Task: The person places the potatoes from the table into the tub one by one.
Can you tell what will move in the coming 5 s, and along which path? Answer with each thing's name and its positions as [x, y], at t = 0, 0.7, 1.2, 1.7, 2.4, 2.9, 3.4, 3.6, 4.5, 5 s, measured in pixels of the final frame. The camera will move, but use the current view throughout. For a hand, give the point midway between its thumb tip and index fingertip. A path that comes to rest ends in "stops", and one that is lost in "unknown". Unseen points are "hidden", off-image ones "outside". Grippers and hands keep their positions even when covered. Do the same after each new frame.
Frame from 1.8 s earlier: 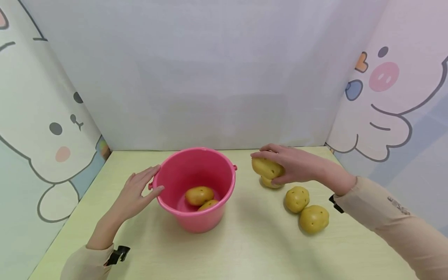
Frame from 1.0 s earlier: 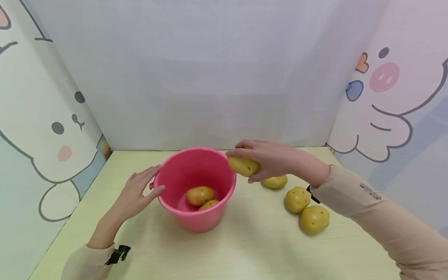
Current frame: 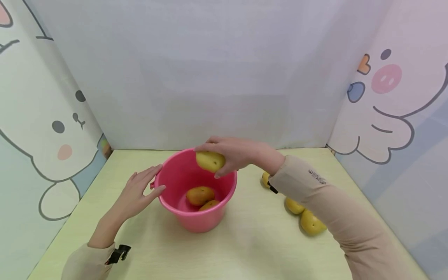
yellow potato: [211, 161] [197, 160] [194, 160] [192, 164] [202, 179] stops
right hand: [205, 167] [192, 166] [184, 163] [182, 168] [182, 165] [192, 160] [203, 162] [206, 162] [234, 157] [250, 162]

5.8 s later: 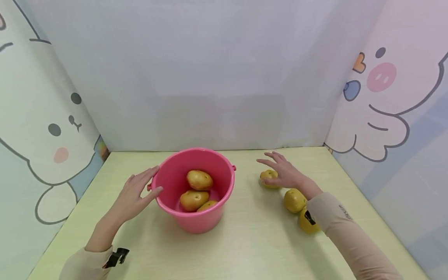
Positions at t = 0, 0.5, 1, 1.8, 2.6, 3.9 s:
right hand: [262, 172] [265, 177] [265, 178] [265, 181] stops

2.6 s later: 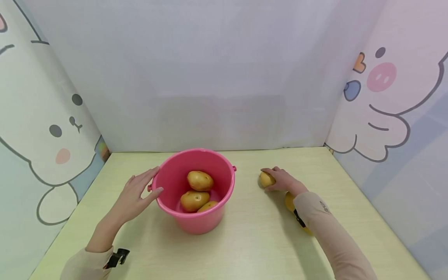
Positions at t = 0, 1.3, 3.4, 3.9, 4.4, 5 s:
yellow potato: [268, 180] [268, 181] [277, 178] [275, 167] [263, 162] [239, 163]
right hand: [265, 181] [264, 184] [274, 184] [271, 172] [258, 167] [232, 168]

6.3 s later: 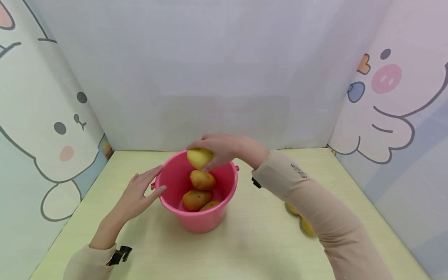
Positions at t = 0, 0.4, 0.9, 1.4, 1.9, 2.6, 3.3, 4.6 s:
yellow potato: [201, 158] [194, 157] [187, 161] [185, 168] [190, 205] stops
right hand: [195, 163] [188, 163] [181, 166] [177, 173] [180, 174] [194, 158] [219, 159] [254, 171]

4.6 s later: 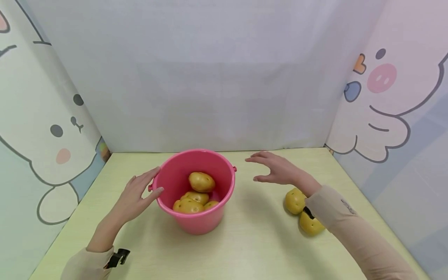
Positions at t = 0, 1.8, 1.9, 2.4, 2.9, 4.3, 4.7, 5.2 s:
right hand: [251, 171] [280, 194] [281, 195] [286, 200] [288, 204] [289, 205] [288, 205] [283, 205]

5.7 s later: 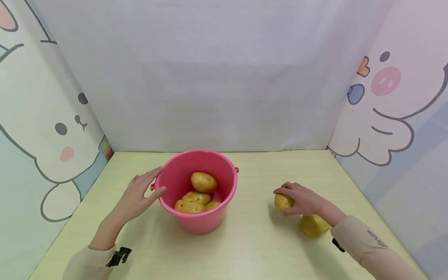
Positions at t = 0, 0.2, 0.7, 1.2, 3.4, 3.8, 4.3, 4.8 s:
round yellow potato: [284, 201] [283, 201] [279, 197] [277, 191] [264, 164] [256, 162] [245, 161] [235, 159]
right hand: [279, 206] [277, 206] [274, 202] [272, 197] [257, 170] [249, 168] [238, 167] [227, 166]

